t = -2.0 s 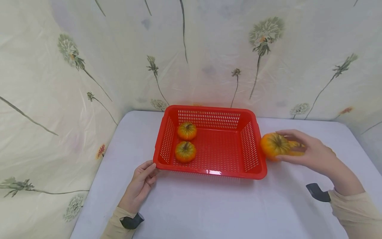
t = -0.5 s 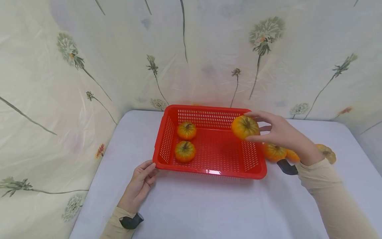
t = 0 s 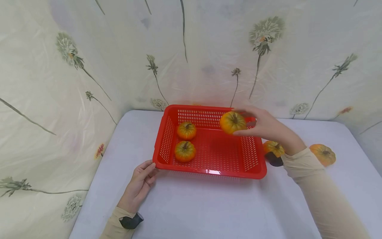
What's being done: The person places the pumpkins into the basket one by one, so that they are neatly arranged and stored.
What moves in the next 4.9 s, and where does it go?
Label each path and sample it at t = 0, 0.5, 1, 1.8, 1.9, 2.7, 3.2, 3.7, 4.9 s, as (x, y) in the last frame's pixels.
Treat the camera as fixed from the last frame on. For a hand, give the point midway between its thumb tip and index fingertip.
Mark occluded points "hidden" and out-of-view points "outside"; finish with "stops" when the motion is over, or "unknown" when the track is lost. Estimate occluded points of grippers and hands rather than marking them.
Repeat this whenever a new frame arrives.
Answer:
small orange pumpkin: (233, 123) (223, 124) (217, 126) (209, 130) (209, 131) (208, 133) stops
right hand: (238, 122) (228, 124) (222, 125) (215, 130) (215, 130) (213, 131) (213, 131) (213, 131) (222, 123)

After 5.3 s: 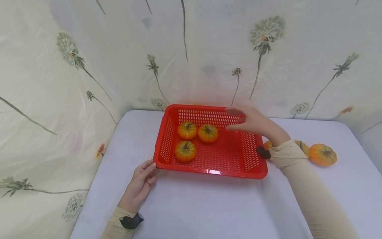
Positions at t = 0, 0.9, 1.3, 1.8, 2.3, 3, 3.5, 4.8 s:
small orange pumpkin: (268, 146) (268, 146) (268, 146) (268, 146) (274, 148) (274, 148) (273, 147) (279, 136)
right hand: (232, 120) (260, 123) (270, 128) (276, 138) (275, 144) (272, 146) (271, 146) (280, 134)

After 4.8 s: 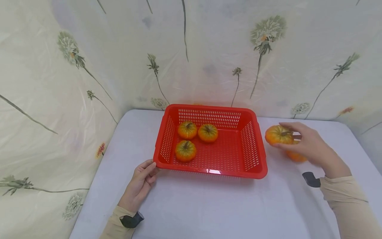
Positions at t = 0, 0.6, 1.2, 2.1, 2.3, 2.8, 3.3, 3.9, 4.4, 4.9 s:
small orange pumpkin: (279, 136) (272, 133) (257, 132) (235, 136) (231, 136) (221, 140) (213, 145) (207, 149) stops
right hand: (280, 133) (273, 131) (259, 133) (238, 136) (234, 137) (224, 140) (217, 144) (212, 148) stops

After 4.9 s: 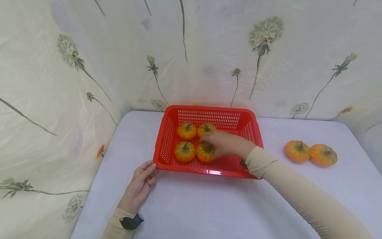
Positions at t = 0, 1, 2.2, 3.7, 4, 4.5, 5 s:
right hand: (210, 151) (223, 138) (267, 134) (300, 147) (297, 148) unknown

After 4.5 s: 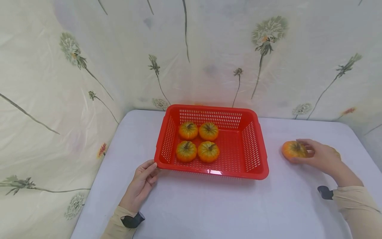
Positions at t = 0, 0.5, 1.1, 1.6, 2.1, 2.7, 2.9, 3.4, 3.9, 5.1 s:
small orange pumpkin: (295, 150) (295, 149) (292, 141) (286, 137) (278, 132) (264, 126) (260, 125) (248, 123) (239, 122) (228, 130)

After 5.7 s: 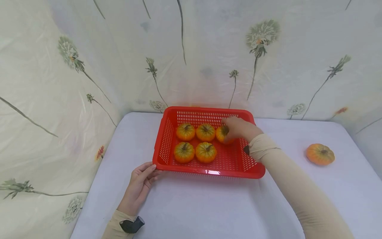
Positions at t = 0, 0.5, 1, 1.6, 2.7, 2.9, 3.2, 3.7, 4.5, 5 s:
small orange pumpkin: (320, 154) (320, 154) (320, 154) (320, 154) (320, 154) (320, 154) (320, 154) (313, 152) (302, 142) (280, 135)
right hand: (227, 131) (227, 129) (232, 125) (254, 126) (305, 136) (315, 139) (326, 144) (327, 149) (316, 141) (295, 136)

